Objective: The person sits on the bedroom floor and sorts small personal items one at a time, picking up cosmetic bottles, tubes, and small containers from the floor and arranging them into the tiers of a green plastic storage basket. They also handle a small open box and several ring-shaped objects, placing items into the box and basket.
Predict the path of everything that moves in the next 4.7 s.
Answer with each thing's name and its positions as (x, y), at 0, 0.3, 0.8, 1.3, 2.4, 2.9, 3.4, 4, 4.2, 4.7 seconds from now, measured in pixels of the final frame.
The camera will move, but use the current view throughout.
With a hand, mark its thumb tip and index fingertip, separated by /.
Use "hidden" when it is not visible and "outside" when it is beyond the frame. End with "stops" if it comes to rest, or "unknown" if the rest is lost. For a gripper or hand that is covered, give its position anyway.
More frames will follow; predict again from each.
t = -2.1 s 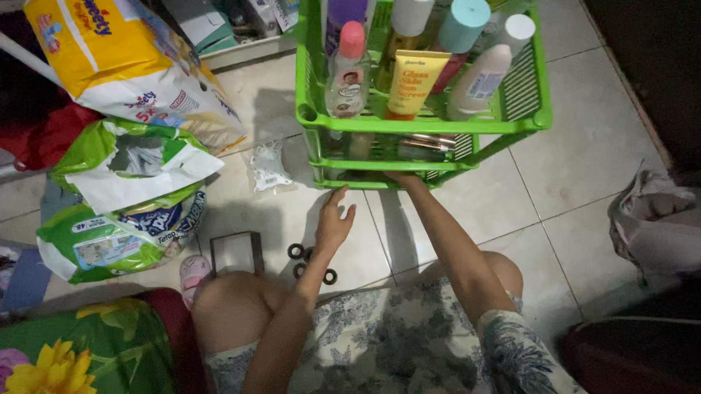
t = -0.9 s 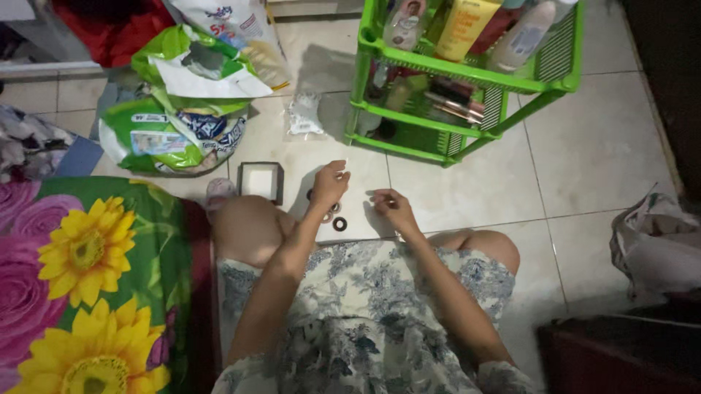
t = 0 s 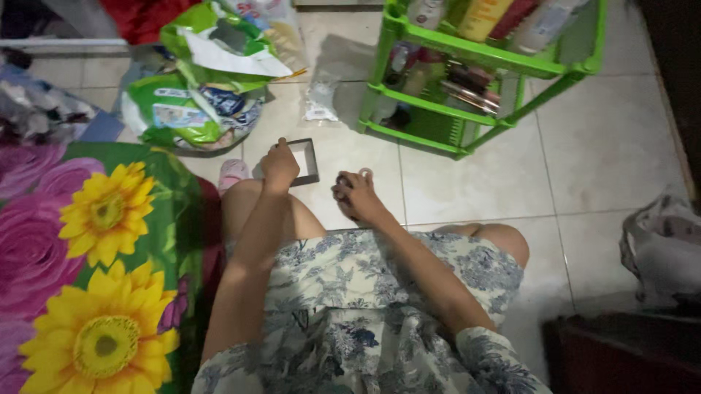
small open square box: (299, 162) (338, 170) (346, 174) stops
black ring hair tie: (353, 212) (353, 212) (362, 215) (368, 165) (352, 177) stops
black ring hair tie: (324, 181) (324, 181) (324, 181) (324, 181) (324, 181) (385, 177) (413, 163) (412, 144) stops
brown ring hair tie: hidden hidden hidden hidden hidden hidden (394, 186) (396, 182) (382, 164) (382, 164)
left hand: (290, 154)/(283, 135) (326, 165)/(331, 139) (336, 160)/(331, 142) (335, 157)/(336, 149) stops
right hand: (335, 202)/(327, 186) (375, 199)/(370, 183) (367, 213)/(368, 203) (372, 165)/(372, 158) (457, 170)/(457, 163) (391, 182)/(389, 171) (422, 156)/(421, 156) (433, 180)/(432, 180) (514, 176)/(508, 176) (502, 195)/(523, 187)

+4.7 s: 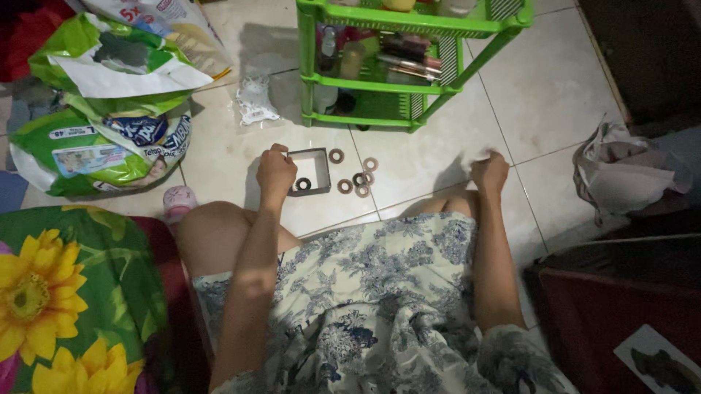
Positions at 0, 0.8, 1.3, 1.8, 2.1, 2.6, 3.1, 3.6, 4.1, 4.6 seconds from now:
dark ring hair tie: (359, 180) (355, 168) (355, 130) (355, 130) (356, 133) (316, 169) (307, 178) stops
brown ring hair tie: (336, 156) (336, 156) (336, 156) (336, 156) (336, 156) (336, 156) (336, 156) (336, 156) (368, 147) (305, 172)
right hand: (461, 158)/(479, 145) (390, 147)/(388, 144) (477, 148)/(473, 148) (387, 148)/(397, 150) (355, 139)/(349, 129) (329, 174)/(322, 167) (313, 161)/(302, 157) (342, 167)/(336, 156) (375, 143)/(366, 141) (303, 175)/(299, 173)

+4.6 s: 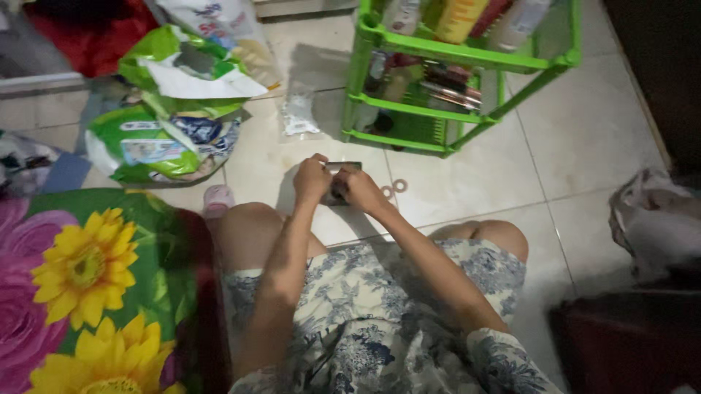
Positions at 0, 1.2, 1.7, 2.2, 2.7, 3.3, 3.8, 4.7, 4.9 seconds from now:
black ring hair tie: (396, 148) (397, 151) (395, 175) (395, 182) (399, 186) (363, 188) (334, 189) stops
pale pink ring hair tie: (400, 185) (400, 185) (400, 185) (400, 185) (400, 185) hidden hidden (393, 200) (392, 201)
right hand: (335, 187)/(332, 185) (393, 162)/(397, 141) (397, 186)/(397, 171) (394, 192)/(394, 180) (399, 189)/(401, 185) (336, 188)/(332, 184) (380, 185)/(376, 179) (397, 198)/(397, 191) (394, 198)/(396, 193)

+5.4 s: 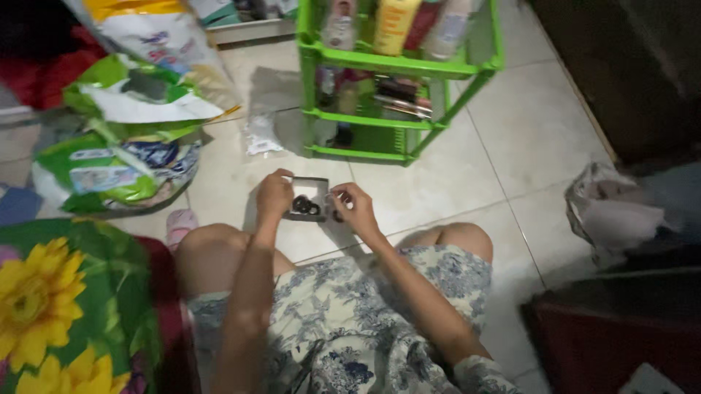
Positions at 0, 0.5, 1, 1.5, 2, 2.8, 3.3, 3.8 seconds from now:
pale pink ring hair tie: (333, 198) (311, 203) (303, 203) hidden hidden hidden hidden hidden
beige ring hair tie: (351, 205) (351, 205) (351, 205) (351, 205) (349, 205) (360, 187) (304, 192) (305, 197)
right hand: (334, 197)/(335, 191) (310, 207)/(310, 198) (347, 207)/(348, 200) (358, 209)/(356, 200) (356, 220)/(352, 203) (362, 186)/(361, 180) (307, 195)/(303, 188) (338, 201)/(332, 193)

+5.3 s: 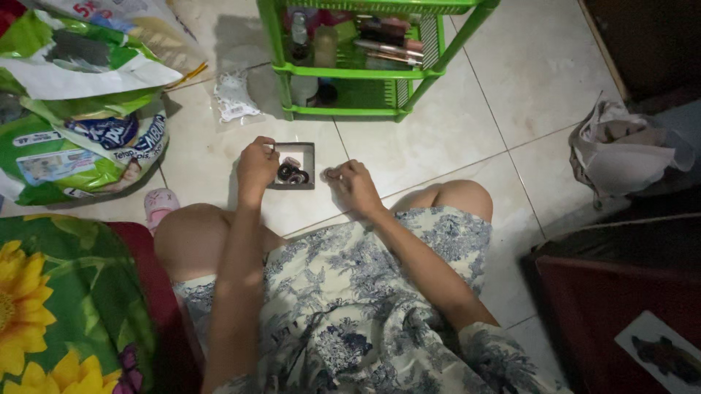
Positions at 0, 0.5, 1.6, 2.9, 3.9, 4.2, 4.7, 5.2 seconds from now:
small open square box: (291, 165) (294, 164) (292, 165) (295, 166) (302, 165) (307, 169) (368, 129) (374, 104)
brown ring hair tie: (332, 174) (299, 166) (286, 168) hidden hidden hidden hidden hidden
pale pink ring hair tie: hidden hidden (349, 192) (317, 161) (304, 158) (304, 158) hidden hidden
left hand: (277, 151)/(274, 140) (279, 148)/(281, 136) (277, 149)/(276, 139) (283, 150)/(276, 140) (285, 173)/(282, 178) (295, 177)/(287, 181) (356, 138)/(350, 139) (367, 93)/(366, 98)
right hand: (337, 182)/(333, 173) (302, 170)/(297, 159) (350, 184)/(346, 171) (316, 154)/(312, 148) (324, 197)/(316, 177) (329, 189)/(324, 177) (380, 155)/(382, 144) (384, 114)/(390, 99)

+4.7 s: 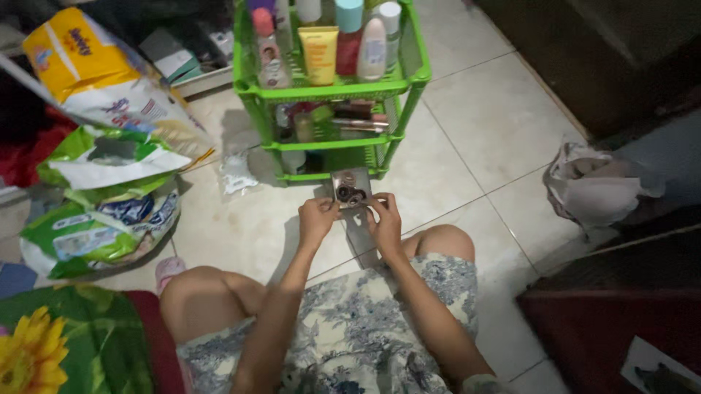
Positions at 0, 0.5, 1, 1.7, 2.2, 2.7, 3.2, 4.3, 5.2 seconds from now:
small open square box: (352, 188) (354, 166) hidden hidden hidden hidden hidden hidden hidden
clear packet of white items: (238, 173) (238, 173) (238, 173) (238, 173) (238, 173) (238, 173) (238, 173) (238, 194) (353, 172)
left hand: (341, 197)/(337, 198) (346, 158)/(347, 163) (348, 145)/(343, 142) (349, 163)/(347, 165) (358, 156)/(351, 154) (307, 204)/(300, 197) (218, 201)/(208, 197) (207, 192)/(202, 193) (335, 173)/(327, 171)
right hand: (365, 210)/(365, 200) (364, 174)/(368, 161) (352, 173)/(362, 151) (352, 173)/(358, 160) (353, 168)/(352, 158) (322, 200)/(317, 190) (255, 183)/(262, 174) (252, 193)/(251, 193) (379, 179)/(376, 178)

